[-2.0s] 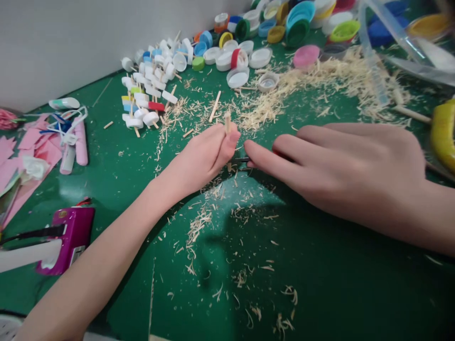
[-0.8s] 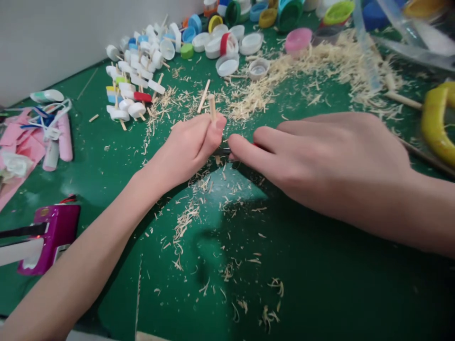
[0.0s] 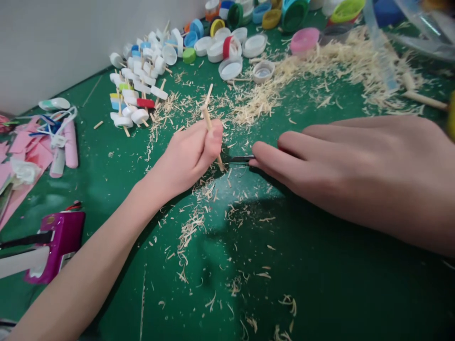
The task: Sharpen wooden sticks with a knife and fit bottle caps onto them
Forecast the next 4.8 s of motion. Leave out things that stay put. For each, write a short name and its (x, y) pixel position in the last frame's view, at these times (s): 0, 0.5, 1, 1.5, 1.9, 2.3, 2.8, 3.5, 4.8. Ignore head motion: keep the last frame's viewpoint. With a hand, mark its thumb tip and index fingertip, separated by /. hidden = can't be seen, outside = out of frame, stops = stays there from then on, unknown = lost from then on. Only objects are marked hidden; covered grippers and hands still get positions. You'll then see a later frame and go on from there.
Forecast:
red-handled craft knife: (250, 159) (242, 159) (239, 157) (241, 161) (242, 161) (239, 157) (240, 160) (239, 155) (240, 168)
right hand: (290, 148)/(285, 160) (282, 135)/(276, 158) (283, 136)/(257, 150) (282, 150)/(262, 157) (277, 149)/(262, 153) (278, 146)/(256, 147) (281, 150)/(263, 156) (273, 141)/(253, 144) (276, 162)/(255, 160)

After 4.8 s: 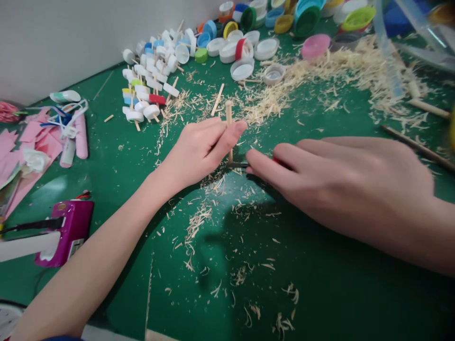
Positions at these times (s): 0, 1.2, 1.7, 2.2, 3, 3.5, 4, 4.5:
left hand: (246, 125)/(225, 154) (252, 128)/(211, 157) (249, 128)/(218, 157) (248, 129)/(222, 156) (247, 128)/(229, 154) (249, 130)/(227, 158) stops
right hand: (287, 160)/(264, 158) (289, 156)/(269, 152) (299, 164)/(261, 150) (294, 164)/(256, 147) (284, 157)/(261, 153) (285, 167)/(257, 160) (278, 162)/(265, 157) (289, 159)/(259, 154)

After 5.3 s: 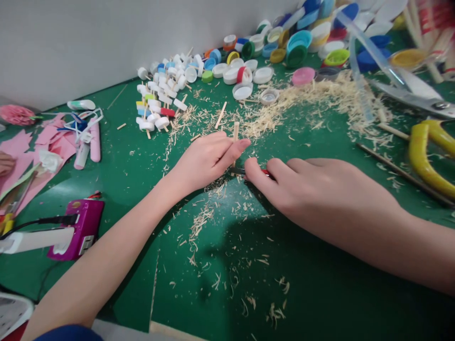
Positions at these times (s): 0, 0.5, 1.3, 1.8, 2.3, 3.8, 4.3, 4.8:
left hand: (248, 145)/(226, 166) (248, 146)/(232, 162) (244, 142)/(228, 164) (246, 143)/(229, 164) (247, 146)/(230, 165) (250, 147)/(222, 168) (248, 147)/(228, 166) (248, 147)/(235, 163)
right hand: (286, 175)/(256, 163) (284, 178)/(255, 166) (277, 169)/(262, 164) (283, 173)/(259, 163) (287, 180)/(261, 170) (284, 174)/(269, 174) (282, 163)/(273, 167) (295, 169)/(261, 160)

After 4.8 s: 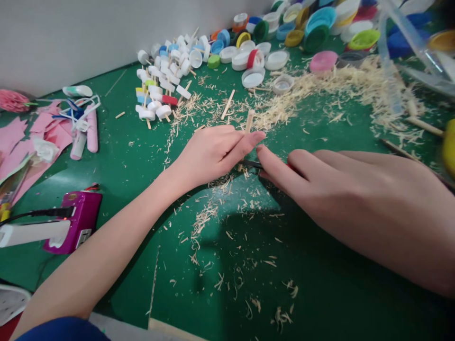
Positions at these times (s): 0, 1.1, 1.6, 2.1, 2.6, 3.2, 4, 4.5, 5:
right hand: (314, 165)/(272, 154) (303, 168)/(276, 158) (313, 161)/(269, 155) (296, 167)/(260, 154) (292, 170)/(264, 159) (300, 165)/(264, 151) (298, 169)/(272, 154) (301, 172)/(268, 161) (303, 170)/(271, 159)

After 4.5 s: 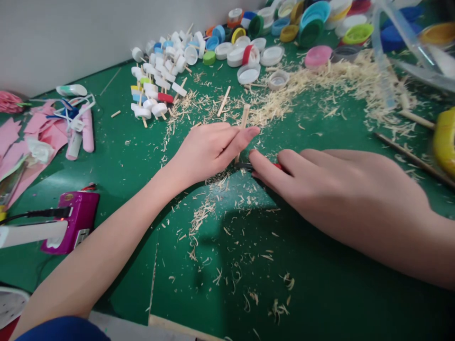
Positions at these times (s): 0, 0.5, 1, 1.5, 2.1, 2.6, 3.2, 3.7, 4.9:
right hand: (296, 167)/(264, 157) (298, 165)/(267, 155) (302, 171)/(262, 157) (300, 170)/(263, 158) (299, 166)/(270, 159) (305, 170)/(264, 156) (307, 174)/(266, 158) (306, 174)/(266, 158) (298, 171)/(270, 161)

